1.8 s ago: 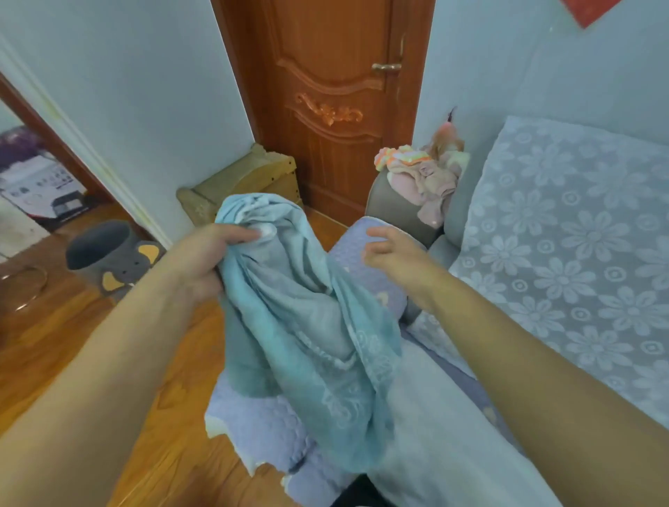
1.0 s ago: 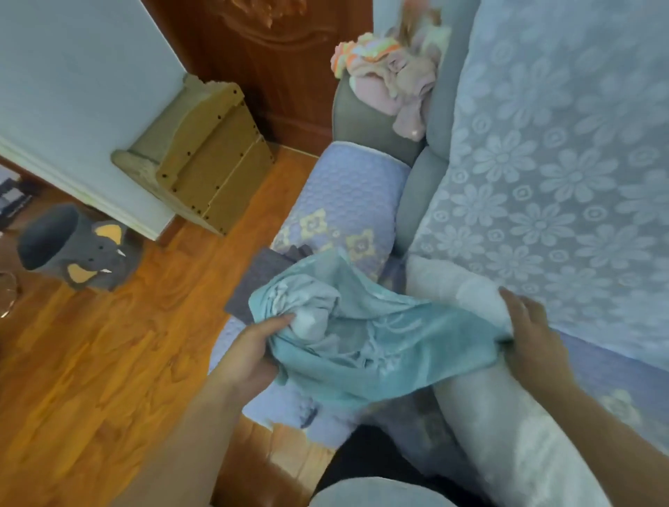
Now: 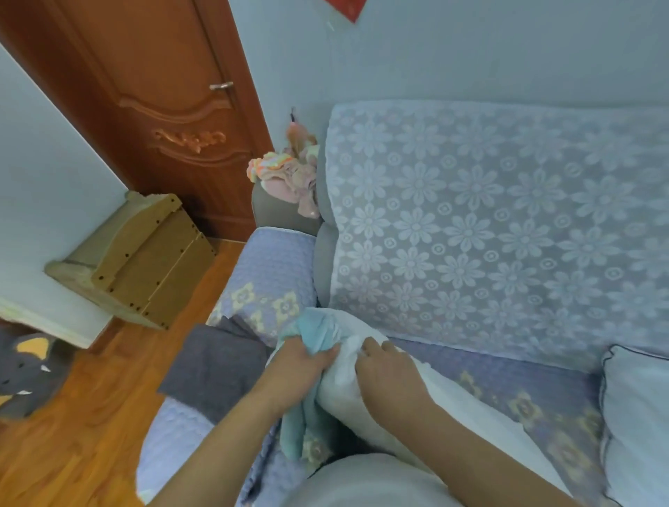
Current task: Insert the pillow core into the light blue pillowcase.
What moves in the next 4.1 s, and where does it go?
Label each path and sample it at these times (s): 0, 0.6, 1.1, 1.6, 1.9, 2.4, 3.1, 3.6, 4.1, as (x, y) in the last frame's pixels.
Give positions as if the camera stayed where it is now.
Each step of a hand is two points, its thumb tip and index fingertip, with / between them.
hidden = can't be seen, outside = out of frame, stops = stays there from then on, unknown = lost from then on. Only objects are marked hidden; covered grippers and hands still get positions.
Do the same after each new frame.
light blue patterned pillowcase: (306, 387) (306, 412) (329, 426) (343, 433) (349, 420) (382, 405) (411, 372) (462, 423) (443, 398)
white pillow core: (429, 413) (415, 422) (425, 429) (427, 424) (430, 425) (430, 426) (424, 421) (447, 438) (406, 398)
left hand: (338, 341)/(341, 339) (319, 406)/(327, 393) (358, 413)/(361, 382) (347, 416)/(351, 400) (341, 397)/(342, 405) (345, 358)/(356, 365) (356, 255)/(338, 268) (423, 357)/(389, 356) (514, 304)/(496, 298)
right hand: (380, 417)/(369, 390) (361, 386)/(365, 392) (351, 386)/(337, 390) (369, 410)/(351, 405) (387, 390)/(372, 396) (445, 391)/(430, 396) (550, 371)/(532, 376) (548, 389)/(550, 380) (475, 323)/(480, 329)

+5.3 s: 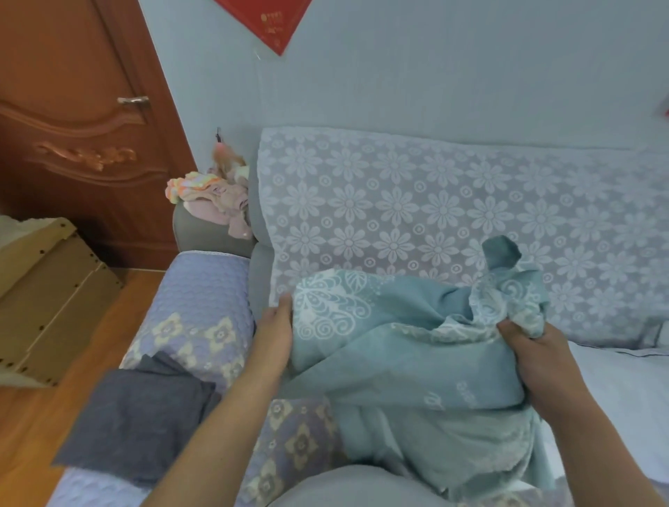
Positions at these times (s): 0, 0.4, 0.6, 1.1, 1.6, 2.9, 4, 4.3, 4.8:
light blue patterned pillowcase: (418, 366) (420, 363) (407, 350) (448, 354) (440, 361) (448, 373) (434, 368) (407, 359) (400, 354)
white pillow core: (429, 413) (432, 410) (435, 412) (427, 385) (428, 392) (428, 392) (444, 412) (428, 402) (385, 390)
left hand: (288, 287)/(299, 305) (317, 325)/(309, 327) (290, 260)/(288, 273) (324, 318)/(328, 314) (400, 314)/(405, 330) (400, 337)/(396, 344) (335, 315)/(342, 313) (275, 322)/(290, 323) (281, 333)/(297, 331)
right hand: (499, 318)/(490, 316) (498, 309)/(489, 308) (484, 307)/(478, 307) (518, 315)/(515, 297) (489, 305)/(486, 291) (487, 308)/(479, 305) (501, 326)/(492, 321) (500, 308)/(488, 297) (505, 312)/(493, 316)

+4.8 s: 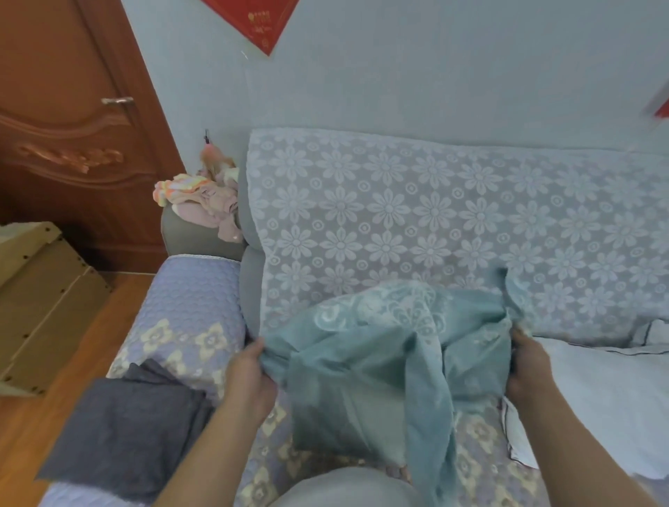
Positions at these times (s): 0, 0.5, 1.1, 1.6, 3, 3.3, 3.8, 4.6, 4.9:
light blue patterned pillowcase: (392, 361) (450, 363) (448, 460) (455, 466) (441, 387) (438, 382) (451, 381) (506, 377) (480, 322)
white pillow core: (376, 397) (399, 420) (426, 448) (433, 464) (424, 421) (433, 420) (425, 419) (435, 413) (431, 389)
left hand: (270, 341)/(286, 339) (370, 354)/(381, 371) (349, 382)/(358, 394) (385, 395)/(379, 396) (348, 332)/(354, 338) (354, 347)/(362, 350) (355, 345)/(358, 349) (446, 410)/(458, 387) (422, 344)/(435, 340)
right hand: (497, 316)/(485, 320) (455, 326)/(449, 311) (404, 373)/(404, 377) (406, 356)/(406, 334) (463, 370)/(470, 376) (421, 230)/(414, 225) (488, 331)/(492, 335) (433, 367)/(484, 377) (497, 325)/(490, 306)

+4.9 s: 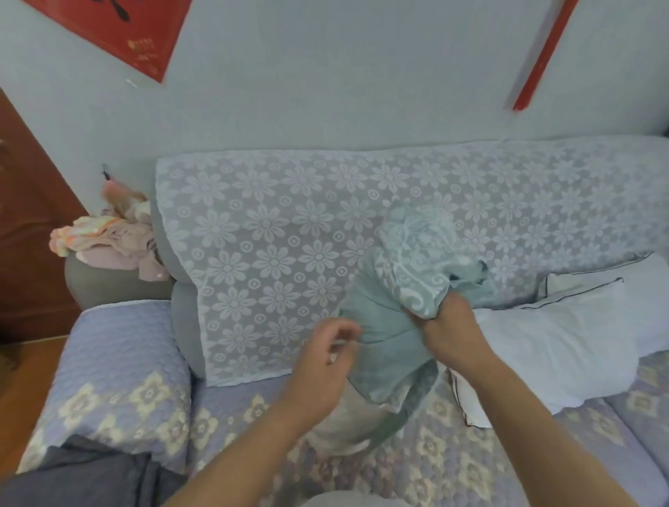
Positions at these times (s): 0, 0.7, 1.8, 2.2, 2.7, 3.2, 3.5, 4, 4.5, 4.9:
light blue patterned pillowcase: (402, 308) (311, 364) (287, 358) (276, 368) (278, 384) (279, 389) (280, 387) (279, 393) (288, 394) (282, 385)
white pillow core: (371, 382) (375, 410) (346, 431) (350, 444) (318, 457) (318, 461) (318, 459) (331, 450) (318, 461) (323, 454)
left hand: (354, 342)/(364, 335) (287, 340)/(278, 328) (326, 434)/(318, 436) (340, 459)/(333, 457) (264, 348)/(263, 342) (259, 353)/(256, 354) (255, 350)/(251, 351) (264, 386)/(263, 388) (237, 369)/(236, 377) (264, 392)/(266, 391)
right hand: (416, 308)/(408, 292) (335, 310)/(316, 305) (346, 314)/(366, 300) (349, 334)/(340, 340) (330, 397)/(334, 401) (335, 400)/(338, 405) (337, 398)/(339, 404) (334, 348)/(320, 334) (343, 425)/(348, 432) (339, 403)/(354, 406)

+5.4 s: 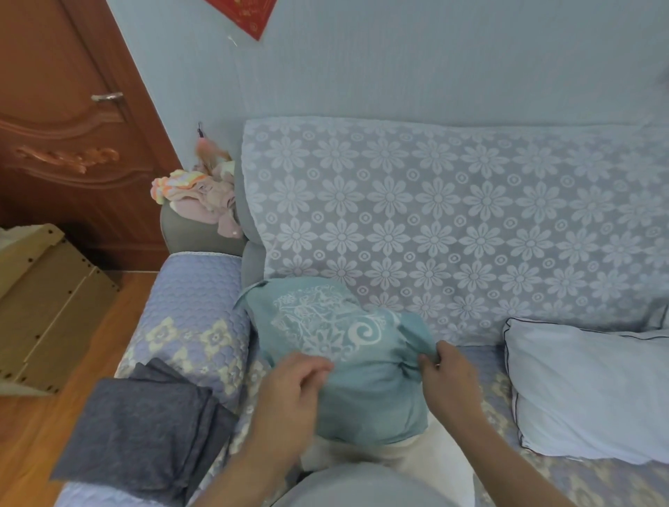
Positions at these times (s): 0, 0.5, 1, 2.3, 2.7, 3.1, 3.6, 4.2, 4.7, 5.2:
light blue patterned pillowcase: (345, 355) (342, 332) (336, 340) (321, 304) (349, 336) (360, 358) (377, 333) (368, 344) (364, 333) (345, 342)
white pillow core: (387, 434) (381, 427) (385, 429) (369, 361) (381, 398) (392, 418) (398, 405) (401, 420) (401, 417) (406, 425)
left hand: (322, 370)/(333, 369) (356, 375)/(351, 356) (368, 386)/(375, 376) (297, 304)/(303, 304) (345, 282)/(323, 271) (370, 294)/(348, 292) (377, 338)/(391, 339) (361, 304)/(354, 333) (381, 346)/(365, 311) (374, 366)/(355, 384)
right hand: (426, 356)/(434, 369) (374, 348)/(383, 350) (379, 334)/(396, 355) (361, 278)/(367, 288) (403, 386)/(421, 393) (401, 416)/(418, 421) (436, 393)/(449, 407) (424, 356)/(437, 376) (413, 375)/(426, 392) (411, 338)/(410, 313)

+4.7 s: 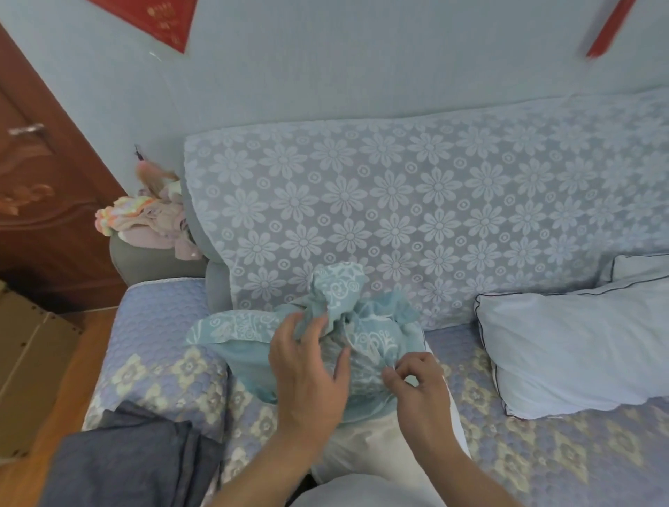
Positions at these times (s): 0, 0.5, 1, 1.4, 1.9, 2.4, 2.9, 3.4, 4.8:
light blue patterned pillowcase: (329, 340) (311, 352) (298, 364) (307, 352) (298, 337) (306, 359) (317, 347) (302, 381) (329, 349)
white pillow core: (376, 418) (382, 425) (372, 443) (360, 437) (366, 419) (369, 430) (364, 427) (384, 435) (377, 425)
left hand: (347, 350)/(326, 318) (344, 372)/(325, 394) (328, 376)/(306, 399) (308, 382)/(304, 383) (335, 386)/(341, 381) (332, 391)/(335, 384) (304, 371)/(307, 373) (329, 442)/(334, 442) (351, 351)/(337, 331)
right hand: (384, 372)/(398, 388) (378, 336)/(373, 312) (333, 348)/(343, 357) (342, 334)/(341, 339) (351, 335)/(360, 347) (382, 385)/(386, 398) (374, 367)/(387, 380) (397, 359)/(399, 361) (375, 406)/(383, 409)

